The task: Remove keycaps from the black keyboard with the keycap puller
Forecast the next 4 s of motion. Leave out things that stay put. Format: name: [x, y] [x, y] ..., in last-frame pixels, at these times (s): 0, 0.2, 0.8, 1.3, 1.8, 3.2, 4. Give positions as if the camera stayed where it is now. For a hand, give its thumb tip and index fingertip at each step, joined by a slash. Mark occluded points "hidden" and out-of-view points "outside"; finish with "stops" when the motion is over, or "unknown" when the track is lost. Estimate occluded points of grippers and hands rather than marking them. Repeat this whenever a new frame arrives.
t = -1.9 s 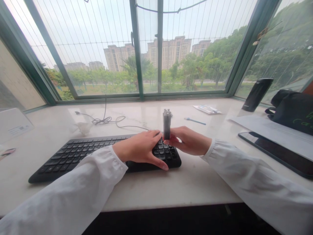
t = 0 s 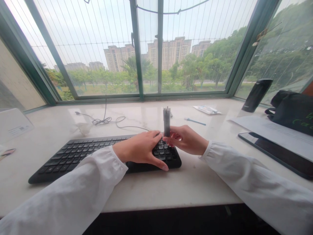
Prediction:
gray keycap puller: [167, 125] [169, 125] [169, 128] [170, 130] [173, 127] [170, 125] [178, 113]
left hand: [167, 171]/[168, 139] [167, 170]/[168, 139] [165, 170]/[167, 139] [167, 171]/[165, 138] [166, 170]/[166, 138] [167, 170]/[165, 139] [167, 146]/[166, 141]
right hand: [164, 139]/[164, 140] [165, 139]/[165, 139] [165, 143]/[166, 142] [164, 143]/[165, 142] [167, 141]/[167, 140] [165, 140]/[165, 140] [168, 127]/[172, 126]

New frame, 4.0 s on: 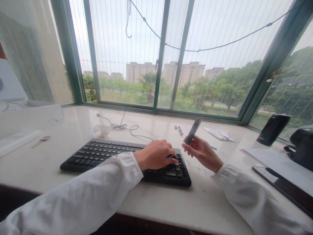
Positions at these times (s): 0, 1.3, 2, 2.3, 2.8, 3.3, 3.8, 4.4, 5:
gray keycap puller: [192, 133] [192, 133] [188, 138] [190, 135] [192, 133] [192, 132] [184, 139] [178, 141] [174, 140]
left hand: [178, 163]/[176, 157] [187, 181]/[176, 162] [185, 179]/[177, 162] [185, 178]/[177, 162] [187, 177]/[176, 162] [185, 162]/[175, 158] [187, 150]/[181, 143] [184, 144]/[178, 144] [182, 142]/[175, 141]
right hand: [182, 144]/[185, 144] [182, 144]/[186, 144] [179, 145]/[182, 146] [180, 143]/[184, 145] [181, 141]/[185, 142] [183, 142]/[185, 142] [177, 157]/[175, 149] [179, 158]/[178, 160] [177, 156]/[175, 156]

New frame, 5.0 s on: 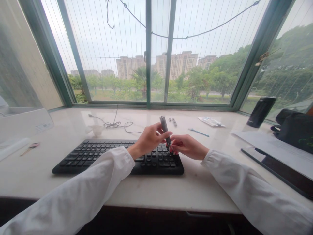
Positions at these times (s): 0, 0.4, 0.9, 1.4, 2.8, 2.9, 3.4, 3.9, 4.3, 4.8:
right hand: [170, 147]/[168, 148] [171, 148]/[169, 148] [171, 147]/[171, 148] [171, 150]/[176, 150] [172, 149]/[176, 149] [172, 149]/[176, 149] [173, 149]/[174, 149] [173, 149]/[173, 148] [174, 149]/[172, 147] [173, 150]/[175, 149]

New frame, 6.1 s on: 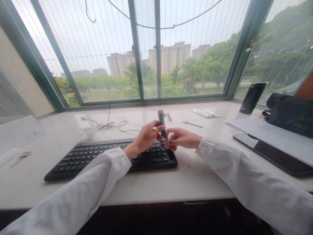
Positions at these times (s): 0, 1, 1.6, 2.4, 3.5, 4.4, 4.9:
gray keycap puller: [162, 127] [163, 127] [164, 128] [166, 133] [163, 126] [155, 127] [158, 127]
left hand: [165, 126]/[163, 130] [165, 128]/[162, 132] [168, 133]/[161, 133] [170, 144]/[161, 138] [160, 162]/[159, 142] [156, 173]/[158, 140] [155, 172]/[158, 138]
right hand: [164, 146]/[166, 141] [165, 146]/[161, 140] [163, 147]/[166, 143] [166, 151]/[162, 146] [161, 140]/[161, 138] [156, 140]/[157, 142] [158, 141]/[161, 141]

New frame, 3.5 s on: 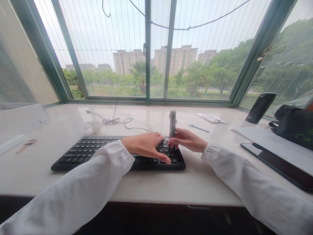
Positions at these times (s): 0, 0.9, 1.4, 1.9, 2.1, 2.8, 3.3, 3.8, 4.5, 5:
gray keycap puller: [173, 127] [164, 127] [167, 127] [170, 127] [171, 127] [169, 128] [172, 127] [178, 128] [176, 129] [178, 127]
left hand: [169, 162]/[166, 143] [165, 174]/[165, 140] [164, 172]/[165, 138] [163, 172]/[165, 138] [162, 172]/[165, 138] [163, 172]/[164, 138] [160, 170]/[164, 138] stops
right hand: [170, 140]/[169, 139] [165, 141]/[165, 142] [167, 141]/[168, 142] [169, 141]/[170, 136] [169, 141]/[176, 139] [170, 141]/[176, 140] [169, 140]/[174, 138] [169, 142]/[172, 137] [169, 143]/[170, 138] [170, 142]/[174, 137]

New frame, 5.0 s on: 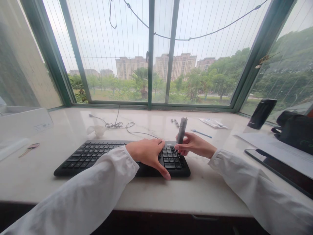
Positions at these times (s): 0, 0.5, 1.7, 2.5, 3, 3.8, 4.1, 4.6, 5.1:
gray keycap puller: [181, 133] [186, 135] [188, 136] [179, 131] [170, 131] [167, 133] stops
left hand: [164, 176]/[167, 143] [164, 175]/[167, 142] [164, 177]/[166, 146] [182, 144]/[178, 140] [178, 139]/[172, 138] [174, 138]/[169, 140] [173, 138]/[168, 142] stops
right hand: [174, 147]/[177, 143] [175, 148]/[181, 146] [177, 150]/[182, 148] [177, 150]/[176, 153] [177, 148]/[176, 152] [172, 148]/[169, 149] [171, 149]/[168, 150] [175, 152]/[174, 150] [173, 153]/[176, 152]

